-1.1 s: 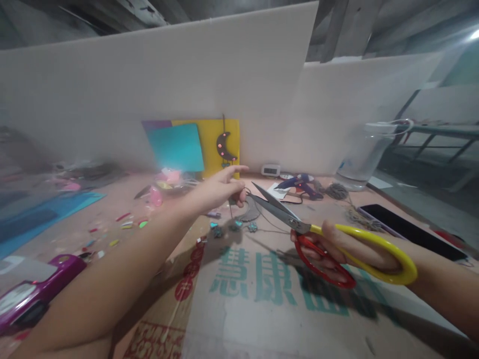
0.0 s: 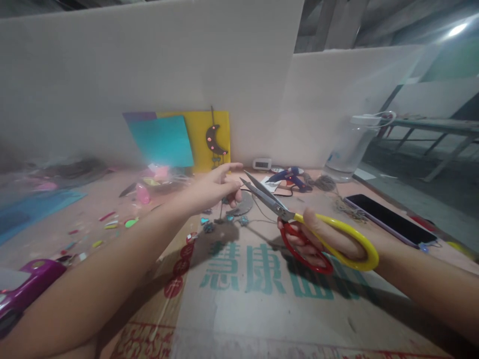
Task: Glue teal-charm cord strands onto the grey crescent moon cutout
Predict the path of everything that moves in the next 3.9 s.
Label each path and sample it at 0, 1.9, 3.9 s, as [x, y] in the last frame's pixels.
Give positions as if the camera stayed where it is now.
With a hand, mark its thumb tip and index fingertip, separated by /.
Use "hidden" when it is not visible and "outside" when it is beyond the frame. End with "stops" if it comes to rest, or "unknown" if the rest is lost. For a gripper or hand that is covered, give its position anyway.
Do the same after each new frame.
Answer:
red and yellow scissors: [296, 221] [310, 208] [315, 206]
long grey cord: [263, 218] [263, 218] [278, 221]
short cord strand with charms: [222, 211] [210, 217] [205, 222]
left hand: [246, 186]/[242, 167] [211, 193]/[217, 196] [194, 225]/[212, 220]
right hand: [305, 208]/[303, 243] [310, 206]/[308, 202] [291, 217]/[282, 217]

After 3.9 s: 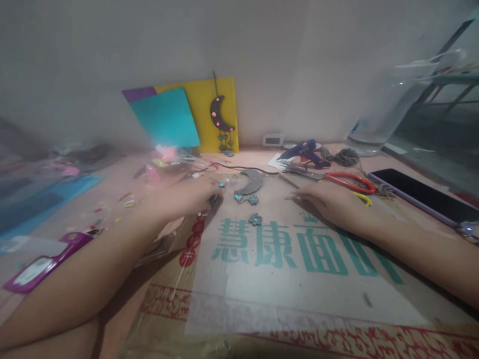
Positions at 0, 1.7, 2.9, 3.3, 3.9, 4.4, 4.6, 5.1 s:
blue hot glue gun: [303, 151] [303, 151] [303, 151] [303, 151] [303, 151] [302, 151] [302, 151] [348, 142]
teal heart charm: [254, 219] [254, 219] [282, 219] [284, 220] [286, 221] [287, 216] [288, 214] [289, 208]
long grey cord: [290, 198] [292, 202] [292, 210] [292, 203] [292, 195] stops
left hand: [204, 203]/[221, 199] [227, 201]/[227, 201] [270, 212]/[284, 214] [280, 219]/[286, 216] [283, 222]/[285, 220] [284, 225]/[287, 225] [286, 225]/[302, 218] [285, 206]/[284, 214]
right hand: [305, 195]/[294, 195] [303, 197]/[298, 197] [303, 198]/[296, 200] [304, 200]/[294, 203] [327, 168]/[326, 164] [304, 165]/[305, 156] [304, 162]/[307, 156] [326, 156]/[329, 162]

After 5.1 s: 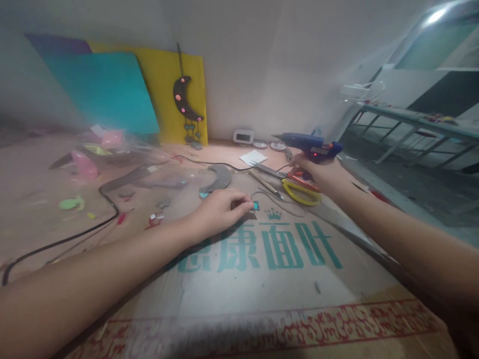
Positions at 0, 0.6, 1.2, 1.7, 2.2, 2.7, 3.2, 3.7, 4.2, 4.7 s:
blue hot glue gun: [308, 144] [303, 172] [295, 207] [292, 209] [291, 209] [291, 209] [291, 209] [291, 210] stops
teal heart charm: [255, 205] [248, 212] [248, 208] [248, 212] [248, 212] [247, 212] [247, 213] [247, 212] stops
left hand: [252, 204]/[250, 212] [245, 210]/[242, 215] [245, 204]/[240, 212] [246, 207]/[239, 216] [247, 207]/[238, 216] [247, 207]/[239, 216] [247, 207]/[239, 216] [246, 206]/[238, 215] [245, 206]/[238, 215] [245, 202]/[237, 211]

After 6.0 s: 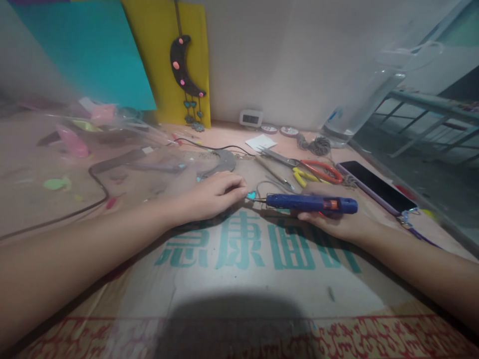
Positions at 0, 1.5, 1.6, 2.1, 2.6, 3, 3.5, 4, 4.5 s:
blue hot glue gun: [310, 203] [307, 205] [325, 207] [314, 111] [286, 128] [287, 134] [283, 152] [280, 137] [284, 128]
teal heart charm: [251, 196] [251, 193] [250, 190] [253, 196] [253, 197] [254, 202] [255, 213] stops
left hand: [249, 190]/[240, 200] [250, 186]/[239, 198] [250, 184]/[238, 197] [252, 189]/[242, 201] [250, 191]/[240, 202] [253, 196]/[243, 206] [256, 206]/[244, 214] stops
right hand: [295, 214]/[305, 210] [291, 217]/[305, 212] [310, 218]/[312, 211] [298, 127]/[300, 129] [284, 136]/[284, 134] [310, 129]/[317, 117] [298, 151]/[282, 140] [290, 151]/[287, 146] [296, 139]/[286, 139]

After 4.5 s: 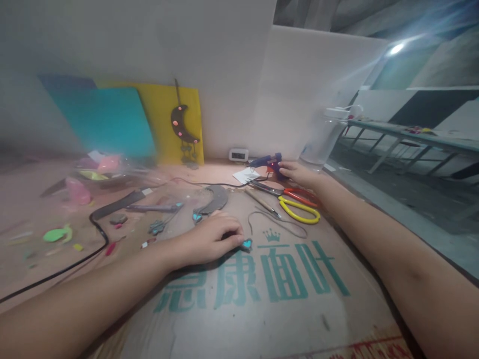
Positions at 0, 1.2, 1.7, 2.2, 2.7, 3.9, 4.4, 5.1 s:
long grey cord: [273, 220] [246, 232] [252, 232] [248, 219] [245, 217] [250, 257] [250, 261] [251, 264]
left hand: [247, 238]/[239, 247] [248, 247]/[239, 253] [244, 240]/[238, 247] [251, 229]/[253, 197] [241, 214]/[242, 218] [243, 233]/[241, 237] [243, 237]/[240, 240] [244, 241]/[240, 242]
right hand: [278, 170]/[270, 170] [254, 227]/[246, 230] [255, 223]/[255, 225] [252, 216]/[249, 221] [255, 217]/[250, 208] [275, 294]/[267, 292] [270, 291]/[266, 294] [279, 304]/[271, 299]

